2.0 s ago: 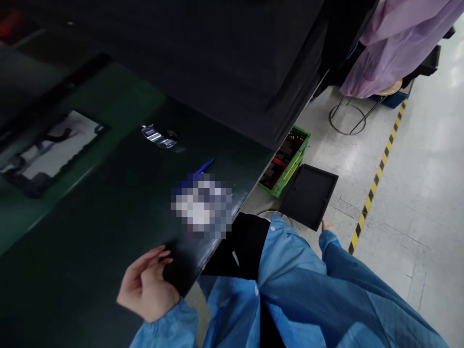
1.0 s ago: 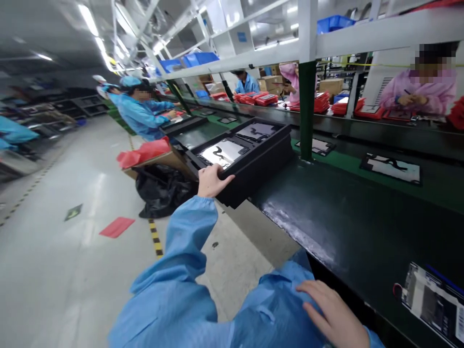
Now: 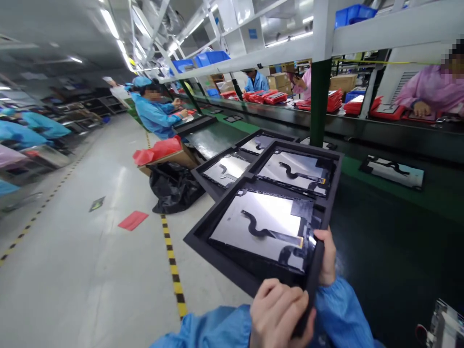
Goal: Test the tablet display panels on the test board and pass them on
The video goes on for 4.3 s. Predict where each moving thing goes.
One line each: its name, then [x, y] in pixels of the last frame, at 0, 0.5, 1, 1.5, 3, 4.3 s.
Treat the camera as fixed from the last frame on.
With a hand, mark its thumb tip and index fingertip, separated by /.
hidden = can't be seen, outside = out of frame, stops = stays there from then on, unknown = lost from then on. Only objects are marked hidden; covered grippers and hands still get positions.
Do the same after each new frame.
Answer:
black foam tray with two compartments: [276, 206] [332, 223] [326, 214] [311, 214] [301, 209] [307, 205]
tablet display panel with flex cable: [262, 225] [316, 239] [313, 232] [296, 229] [281, 220] [285, 220]
tablet display panel with flex cable: [296, 170] [349, 196] [341, 190] [331, 190] [324, 188] [326, 187]
blue plastic pry stick: outside outside outside outside [363, 195] [358, 222]
left hand: [312, 306]/[314, 304] [365, 342]/[355, 322] [287, 227]/[287, 218] [265, 211]/[263, 204] [261, 202]/[254, 198] [259, 201]/[255, 197]
right hand: [317, 227]/[310, 215] [364, 256]/[368, 241] outside outside [337, 191]/[350, 201] [333, 221]/[347, 226]

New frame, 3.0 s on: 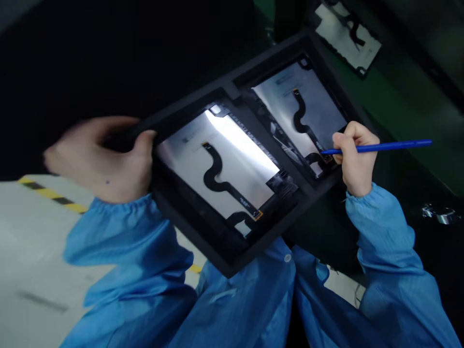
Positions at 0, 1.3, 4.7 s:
black foam tray with two compartments: [257, 145] [266, 141] [238, 139]
tablet display panel with flex cable: [221, 169] [232, 168] [337, 203]
tablet display panel with flex cable: [301, 114] [310, 111] [252, 91]
blue plastic pry stick: [377, 148] [380, 217] [393, 247]
left hand: [156, 134]/[136, 119] [154, 131]/[140, 117] [347, 195]/[355, 190]
right hand: [331, 130]/[345, 151] [320, 196]/[340, 205] [367, 265]/[381, 251]

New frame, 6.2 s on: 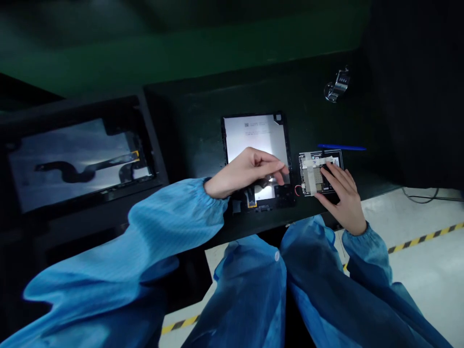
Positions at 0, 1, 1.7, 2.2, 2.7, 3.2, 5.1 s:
tablet display panel with flex cable: [257, 159] [256, 157] [256, 156] [256, 157] [256, 158] [257, 160] [263, 147]
small test circuit board: [320, 172] [320, 171] [321, 170] [323, 172] [323, 172] [323, 173] [336, 181]
left hand: [289, 164]/[290, 173] [295, 170]/[289, 176] [295, 174]/[289, 180] [295, 173]/[290, 179] [296, 171]/[294, 177] [286, 152]/[283, 154] [242, 156]/[249, 160]
right hand: [317, 191]/[319, 168] [316, 191]/[319, 168] [316, 190]/[318, 166] [316, 191]/[308, 172] [316, 188]/[303, 172] [317, 188]/[303, 172] [288, 197]/[274, 195]

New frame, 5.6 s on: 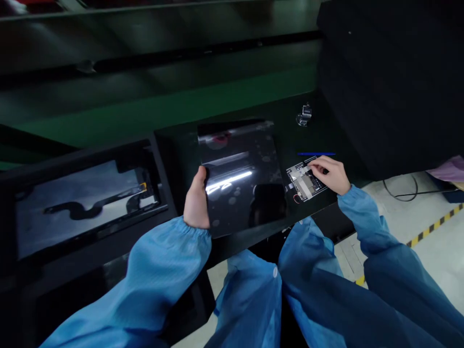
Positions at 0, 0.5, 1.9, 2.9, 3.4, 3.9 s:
tablet display panel with flex cable: [242, 177] [247, 186] [254, 178] [255, 182] [259, 181] [258, 187]
left hand: [208, 164]/[238, 170] [215, 178]/[209, 168] [212, 183]/[233, 169] [212, 194]/[220, 190] [221, 192]/[228, 189] [216, 182]/[226, 169]
right hand: [312, 167]/[308, 169] [308, 164]/[304, 167] [300, 138]/[293, 136] [294, 204]/[306, 209] [247, 131]/[241, 119] [256, 124]/[243, 120]

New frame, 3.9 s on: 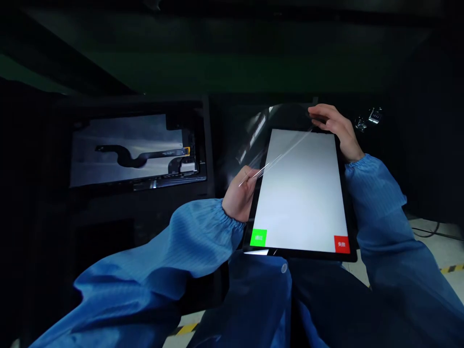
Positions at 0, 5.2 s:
tablet display panel with flex cable: [302, 189] [307, 180]
left hand: [261, 170]/[271, 158] [263, 161]/[277, 150]

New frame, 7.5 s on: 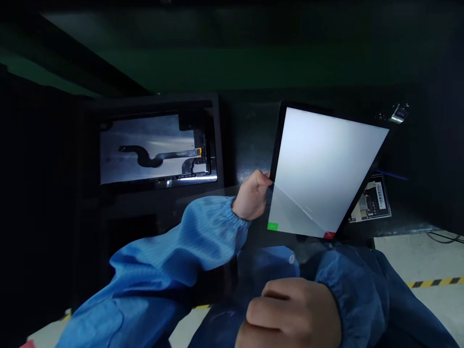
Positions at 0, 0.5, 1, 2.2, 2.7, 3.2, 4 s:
tablet display panel with flex cable: hidden [309, 172] [305, 169] hidden [269, 37] [256, 38] [234, 40]
small test circuit board: [370, 199] [370, 199] [361, 198] [358, 194] [360, 197] stops
right hand: [225, 333]/outside [404, 186]/[400, 185] [369, 181]/[360, 180] [347, 200]/[349, 202] [350, 195]/[348, 201] [391, 133]/[408, 107] [383, 122]/[393, 101]

